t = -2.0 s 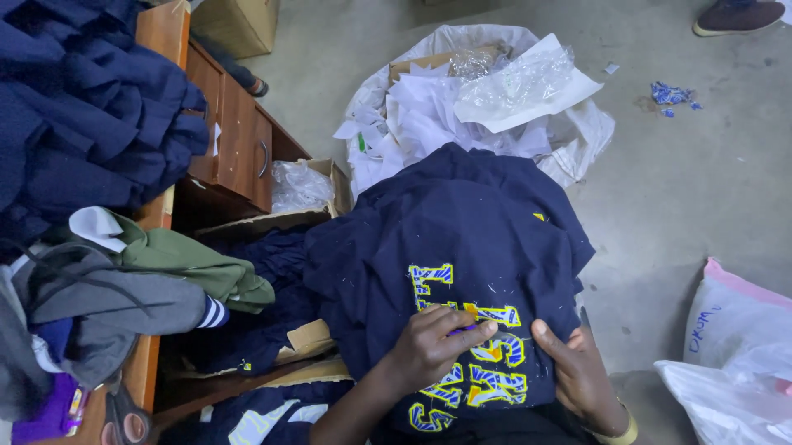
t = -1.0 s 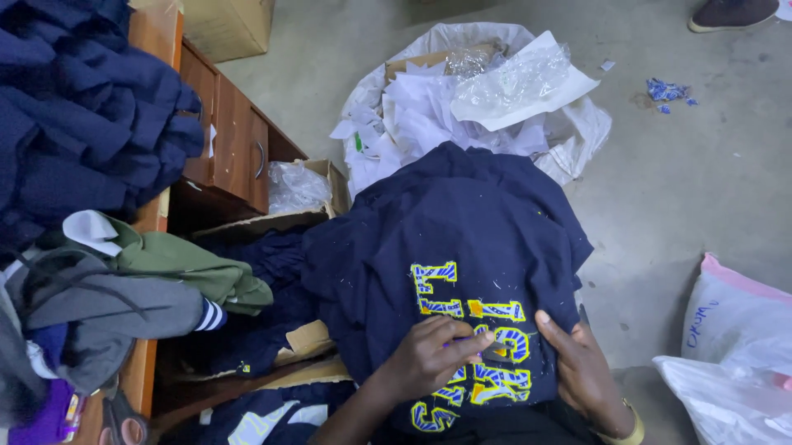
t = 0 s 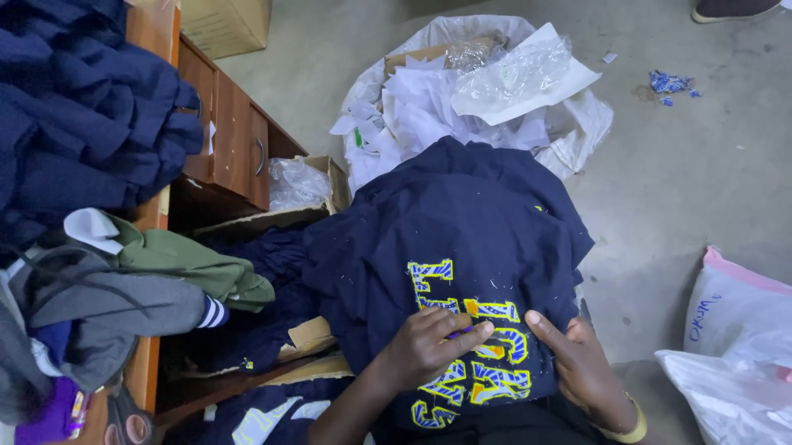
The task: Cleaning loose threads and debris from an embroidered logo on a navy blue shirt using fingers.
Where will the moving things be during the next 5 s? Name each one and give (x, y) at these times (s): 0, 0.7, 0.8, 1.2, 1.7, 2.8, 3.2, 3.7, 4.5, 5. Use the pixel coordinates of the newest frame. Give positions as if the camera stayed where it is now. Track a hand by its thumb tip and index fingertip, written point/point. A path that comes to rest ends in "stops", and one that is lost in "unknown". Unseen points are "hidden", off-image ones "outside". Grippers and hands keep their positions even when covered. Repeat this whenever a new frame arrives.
navy shirt with embroidered ISK LIONS logo: (460, 273) (466, 277) (471, 270) (476, 267) (483, 267) (482, 271) (488, 273) (487, 278) (483, 276) (480, 273)
small purple thread snips: (463, 333) (457, 321) (459, 361) (448, 359) (442, 331) (442, 328) (437, 326) (438, 329) (449, 329) (451, 324)
left hand: (466, 336)/(489, 328) (462, 330)/(466, 302) (481, 375)/(483, 340) (467, 365)/(472, 330) (454, 333)/(449, 310) (452, 333)/(456, 314) (451, 328)/(447, 307) (451, 329)/(449, 311) (454, 326)/(455, 306) (455, 328)/(454, 307)
right hand: (526, 315)/(507, 309) (490, 370)/(480, 335) (510, 352)/(499, 326) (528, 333)/(503, 309) (546, 330)/(523, 318) (542, 337)/(517, 319) (551, 346)/(523, 325) (553, 343)/(525, 323) (538, 350)/(508, 322) (537, 343)/(515, 312)

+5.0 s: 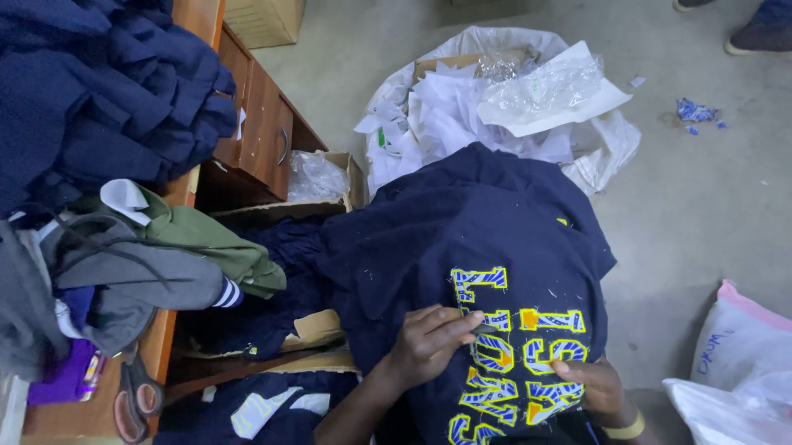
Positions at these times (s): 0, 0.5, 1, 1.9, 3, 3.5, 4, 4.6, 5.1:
small purple thread snips: (470, 330) (476, 344) (476, 344) (491, 337) (458, 308) (450, 296) (454, 336) stops
left hand: (473, 335)/(476, 313) (485, 348)/(486, 326) (485, 343)/(488, 325) (493, 348)/(494, 316) (468, 301)/(479, 284) (447, 297)/(454, 262) (460, 345)/(454, 310) (452, 346)/(452, 317) (460, 341)/(463, 320)
right hand: (552, 359)/(530, 326) (549, 368)/(526, 332) (551, 366)/(527, 332) (543, 362)/(524, 328) (537, 340)/(516, 302) (537, 295)/(506, 299) (540, 336)/(506, 327) (538, 337)/(512, 311) (529, 342)/(499, 318)

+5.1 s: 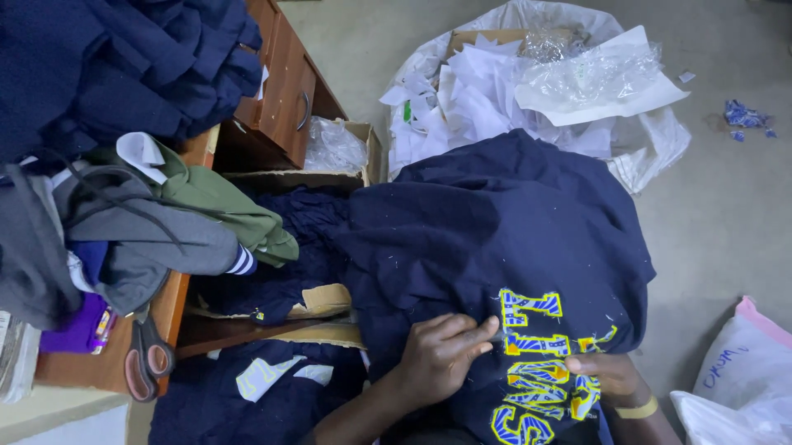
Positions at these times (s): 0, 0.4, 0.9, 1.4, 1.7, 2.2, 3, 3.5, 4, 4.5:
navy shirt with embroidered ISK LIONS logo: (535, 297) (536, 294) (536, 293) (534, 296) (534, 295) (529, 286) (521, 281) (531, 277) (525, 274) (522, 265)
small purple thread snips: (484, 339) (483, 337) (481, 332) (486, 334) (490, 343) (485, 326) (477, 358) (476, 366) (474, 352) (479, 364)
left hand: (490, 342)/(496, 321) (487, 343)/(489, 317) (484, 334)/(488, 316) (489, 338)/(496, 319) (491, 348)/(495, 321) (490, 332)/(498, 320) (485, 364)/(486, 345) (481, 369)/(479, 348) (476, 351)/(475, 337) (486, 373)/(483, 351)
right hand: (561, 349)/(527, 318) (566, 348)/(540, 317) (570, 348)/(542, 315) (568, 351)/(540, 318) (568, 351)/(538, 332) (562, 353)/(549, 335) (557, 363)/(550, 330) (566, 315)/(540, 305) (557, 313)/(533, 307) (552, 305)/(534, 299)

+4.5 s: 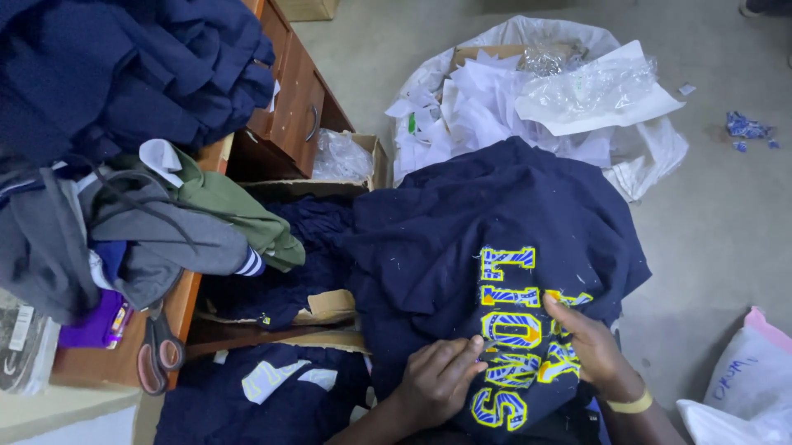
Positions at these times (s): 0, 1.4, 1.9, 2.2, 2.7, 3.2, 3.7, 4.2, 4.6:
small purple thread snips: (476, 355) (497, 369) (500, 370) (500, 367) (499, 366) (505, 361) (489, 355) (492, 350) (496, 339)
left hand: (484, 364)/(480, 342) (510, 374)/(504, 351) (511, 375)/(504, 354) (510, 369)/(502, 350) (504, 369)/(497, 352) (513, 368)/(502, 352) (496, 360)/(490, 346) (499, 355)/(492, 336) (501, 346)/(494, 328)
right hand: (549, 301)/(532, 297) (552, 348)/(540, 316) (549, 347)/(538, 315) (545, 352)/(536, 314) (551, 357)/(547, 316) (545, 359)/(544, 321) (569, 353)/(559, 329) (556, 337)/(546, 305) (548, 343)/(544, 312)

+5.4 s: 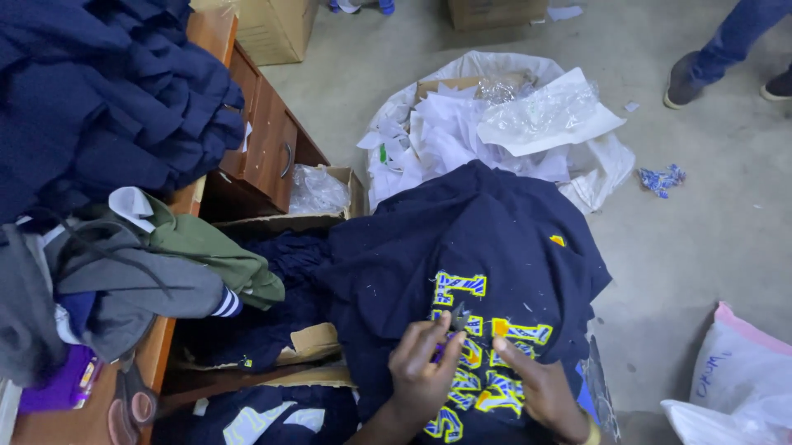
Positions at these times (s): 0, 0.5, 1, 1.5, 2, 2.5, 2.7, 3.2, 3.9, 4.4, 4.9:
navy shirt with embroidered ISK LIONS logo: (483, 290) (472, 276) (472, 284) (475, 285) (475, 284) (476, 283) (479, 284) (476, 285) (472, 292) (470, 292) (483, 277)
small purple thread snips: (450, 334) (445, 342) (449, 341) (440, 344) (441, 339) (462, 348) (443, 333) (465, 343) (465, 345) (459, 346) (446, 353)
left hand: (461, 334)/(449, 318) (458, 345)/(445, 326) (460, 339)/(444, 323) (450, 337)/(434, 326) (443, 337)/(434, 329) (464, 352)/(454, 334) (452, 334)/(438, 318) (474, 349)/(461, 335) (467, 354)/(460, 335) (464, 352)/(458, 339) (467, 354)/(462, 331)
right hand: (503, 370)/(497, 340) (475, 355)/(481, 325) (489, 362)/(488, 337) (489, 365)/(494, 338) (496, 357)/(487, 341) (514, 354)/(502, 328) (518, 358)/(508, 334) (513, 356)/(508, 331) (508, 358)/(502, 335) (506, 363)/(502, 339) (543, 305)/(541, 281)

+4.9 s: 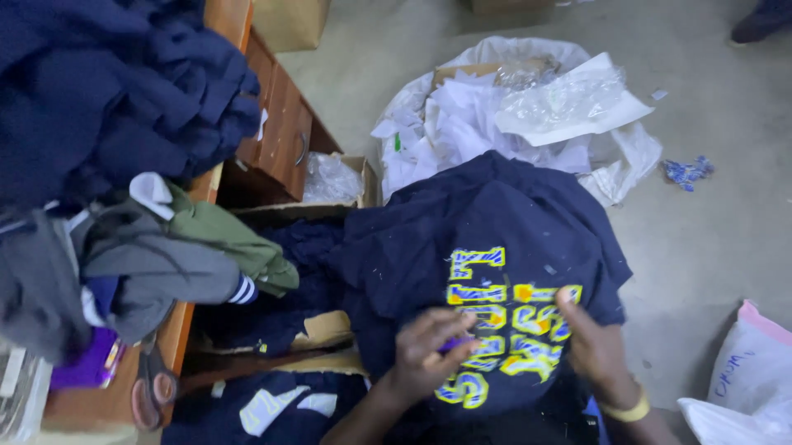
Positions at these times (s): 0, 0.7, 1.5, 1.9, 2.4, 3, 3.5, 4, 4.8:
navy shirt with embroidered ISK LIONS logo: (497, 267) (509, 285) (493, 257) (501, 265) (496, 268) (501, 272) (496, 268) (491, 257) (477, 260)
small purple thread snips: (458, 342) (454, 321) (408, 247) (424, 264) (451, 367) (457, 359) (460, 354) (502, 377) (454, 345)
left hand: (479, 344)/(475, 321) (480, 329)/(478, 318) (434, 257)/(437, 245) (452, 277)/(457, 258) (454, 371)/(458, 347) (461, 364)/(461, 342) (461, 356)/(466, 335) (505, 393)/(515, 367) (460, 349)/(442, 333)
right hand: (559, 298)/(558, 274) (546, 349)/(537, 306) (550, 333)/(534, 296) (512, 374)/(496, 320) (529, 384)/(507, 321) (538, 382)/(518, 323) (530, 366)/(522, 310) (525, 324)/(519, 288) (478, 314)/(485, 290)

